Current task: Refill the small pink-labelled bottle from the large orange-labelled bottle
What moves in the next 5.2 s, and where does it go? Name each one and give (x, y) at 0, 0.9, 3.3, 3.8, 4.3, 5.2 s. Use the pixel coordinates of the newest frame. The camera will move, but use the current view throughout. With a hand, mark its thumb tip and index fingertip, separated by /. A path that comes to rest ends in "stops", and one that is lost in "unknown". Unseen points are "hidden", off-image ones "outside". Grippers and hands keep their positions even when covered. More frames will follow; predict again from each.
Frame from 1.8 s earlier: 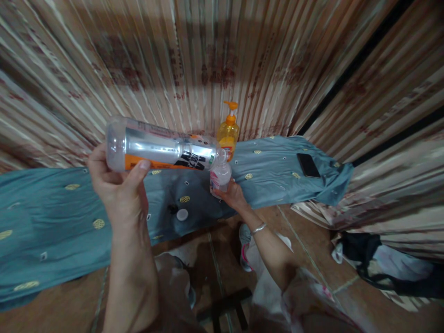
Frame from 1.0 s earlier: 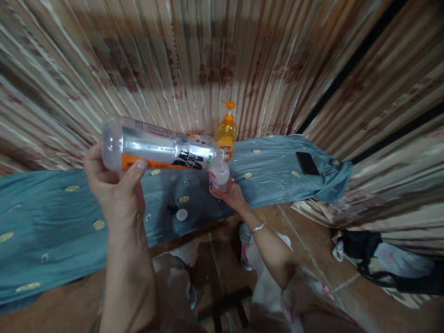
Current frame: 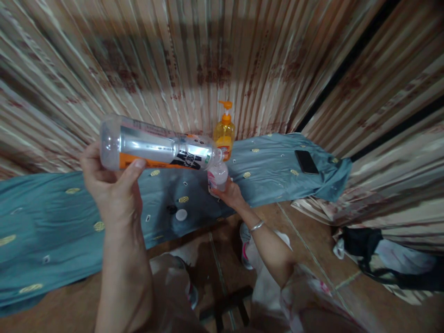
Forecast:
large clear bottle with orange label: (159, 148) (159, 146) (160, 140) (160, 137) (160, 135) (161, 133)
left hand: (145, 169)/(105, 144) (144, 170)/(105, 143) (148, 160)/(104, 131) (146, 160)/(103, 127) (147, 160)/(105, 123) (149, 158)/(105, 119)

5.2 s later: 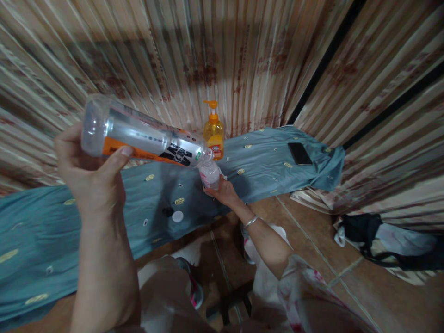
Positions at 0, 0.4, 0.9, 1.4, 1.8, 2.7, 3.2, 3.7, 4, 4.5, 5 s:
large clear bottle with orange label: (144, 138) (145, 136) (146, 133) (146, 131) (146, 129) (151, 122) (156, 117) (159, 113) (160, 113) (160, 113) (149, 150)
left hand: (132, 164)/(87, 129) (132, 160)/(86, 127) (132, 161)/(87, 120) (135, 156)/(91, 116) (136, 157)/(93, 110) (144, 137)/(100, 97) (153, 143)/(105, 86) (156, 142)/(109, 82) (163, 128)/(113, 79) (159, 133)/(111, 82) (139, 164)/(105, 151)

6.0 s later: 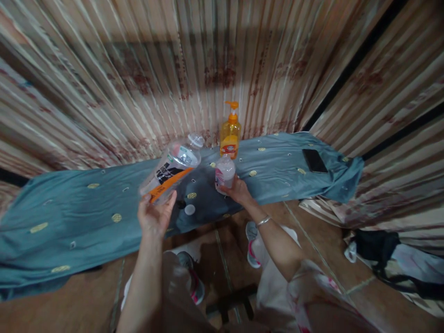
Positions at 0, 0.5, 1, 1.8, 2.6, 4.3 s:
large clear bottle with orange label: (171, 169) (160, 172) (142, 166) (144, 178) (151, 187) (151, 187)
small bottle with pink label: (224, 174) (225, 174) (227, 174) (227, 173) (227, 173) (211, 173)
left hand: (152, 191)/(153, 187) (137, 192)/(148, 190) (141, 195)/(145, 190) (165, 198)/(149, 193) (174, 205)/(154, 202) (225, 184)/(209, 173)

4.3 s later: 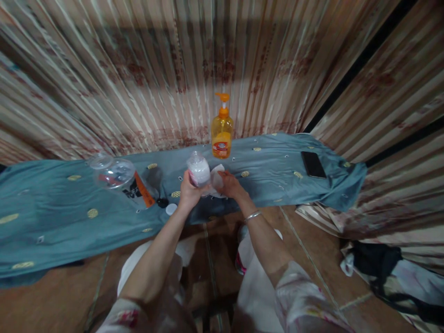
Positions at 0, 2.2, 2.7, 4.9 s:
small bottle with pink label: (198, 171) (200, 177) (208, 174) (189, 171)
white tissue: (217, 180) (213, 154) (220, 165) (207, 191)
left hand: (212, 184)/(196, 171) (212, 192)/(202, 180) (212, 192)/(199, 170) (204, 183)/(194, 177)
right hand: (218, 189)/(217, 172) (190, 174)/(186, 177) (191, 160)/(194, 164) (207, 168)/(205, 172)

